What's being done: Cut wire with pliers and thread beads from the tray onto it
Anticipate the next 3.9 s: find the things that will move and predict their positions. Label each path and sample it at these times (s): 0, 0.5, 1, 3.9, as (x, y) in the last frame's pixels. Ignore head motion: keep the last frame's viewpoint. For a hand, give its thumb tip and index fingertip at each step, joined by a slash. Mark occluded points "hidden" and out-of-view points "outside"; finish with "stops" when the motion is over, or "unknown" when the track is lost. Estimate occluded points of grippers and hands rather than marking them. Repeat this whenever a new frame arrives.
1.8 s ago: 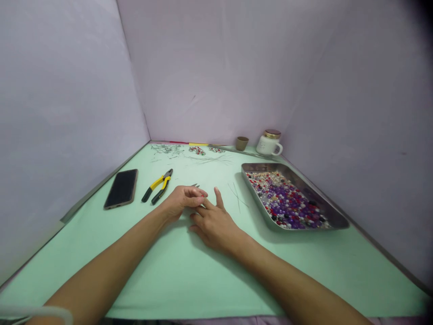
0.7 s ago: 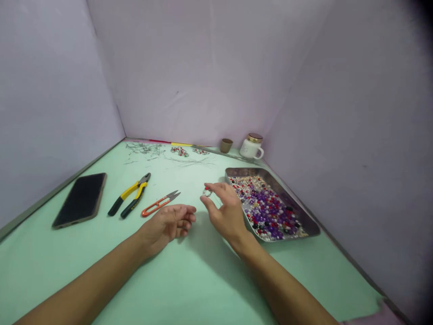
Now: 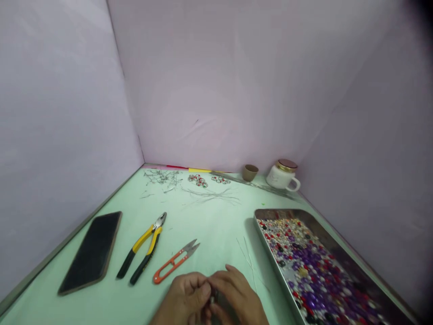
left hand: (212, 282)/(213, 295) (213, 280)/(216, 288) (211, 284)/(213, 289) (220, 292)/(216, 298)
right hand: (216, 299)/(208, 281) (218, 295)/(213, 275) (215, 295)/(210, 275) (218, 188)/(218, 194)

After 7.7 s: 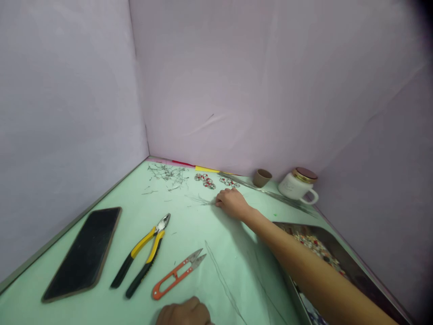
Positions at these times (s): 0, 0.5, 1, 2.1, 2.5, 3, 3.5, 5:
bunch of short thin wires: (212, 202) (230, 181) (249, 183) (246, 218) (231, 223) (212, 196) (232, 195) hidden
right hand: (218, 203)/(218, 204) (230, 181)/(226, 184) (248, 168)/(248, 182) (261, 183)/(266, 206) (246, 182)/(243, 203) (218, 171)/(215, 176) (222, 170)/(220, 175) (324, 178)/(316, 184)

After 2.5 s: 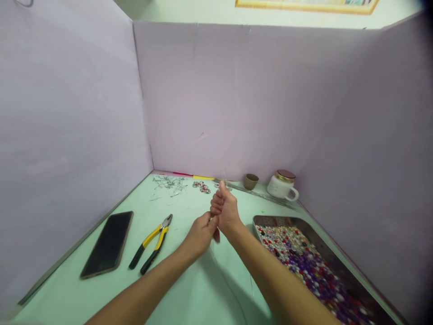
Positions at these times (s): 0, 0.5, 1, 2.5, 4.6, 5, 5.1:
bunch of short thin wires: (216, 213) (204, 196) (222, 196) hidden hidden hidden hidden
small brown cup: (251, 181) (251, 181) (251, 181) (253, 179) (242, 200) stops
white mug with pink lid: (281, 185) (281, 185) (281, 185) (283, 182) (268, 198) stops
mint green table cover sheet: (213, 253) (213, 253) (213, 253) (213, 253) (199, 245) (203, 245) (205, 245)
left hand: (216, 215)/(217, 225) (201, 198)/(200, 208) (176, 175)/(175, 173) (256, 184)/(256, 178) (249, 184)/(246, 183) (253, 182)/(254, 178) (257, 179)/(261, 172)
right hand: (224, 181)/(223, 197) (208, 177)/(206, 181) (213, 177)/(212, 181) (296, 177)/(293, 182) (291, 194)/(290, 194) (295, 190)/(292, 191) (296, 188)/(292, 191)

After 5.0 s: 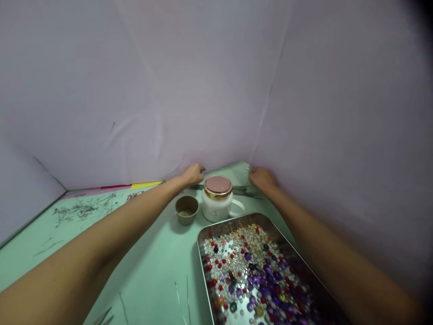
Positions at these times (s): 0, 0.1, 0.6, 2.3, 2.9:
mint green table cover sheet: (156, 278) (156, 279) (156, 276) (146, 279) (146, 277)
left hand: (204, 178)/(206, 172) (208, 174)/(213, 163) (222, 171)/(221, 173) (218, 175)/(216, 179) (218, 172)/(218, 174)
right hand: (251, 176)/(249, 177) (251, 175)/(248, 178) (255, 170)/(253, 177) (247, 208)/(249, 214) (259, 192)/(259, 191)

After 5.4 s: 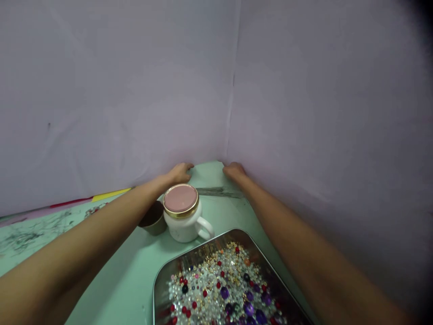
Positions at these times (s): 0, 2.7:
mint green table cover sheet: (118, 302) (119, 294)
left hand: (188, 177)/(196, 169) (195, 161)/(193, 164)

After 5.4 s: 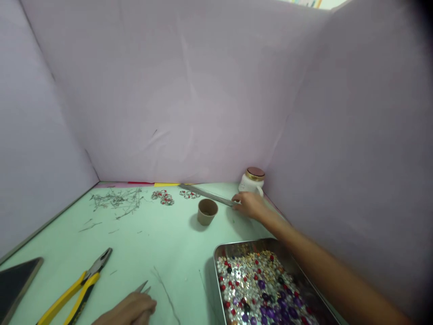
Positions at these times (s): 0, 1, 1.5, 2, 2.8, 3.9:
metal tray of colorful beads: (267, 293) (267, 293) (276, 312) (276, 263) (282, 279) (282, 279)
short straight thin wire: hidden hidden hidden (214, 321) (212, 304) (193, 302)
right hand: (236, 204)/(236, 199) (260, 207)/(260, 207) (286, 252)/(285, 252) (279, 211)/(280, 207) outside outside

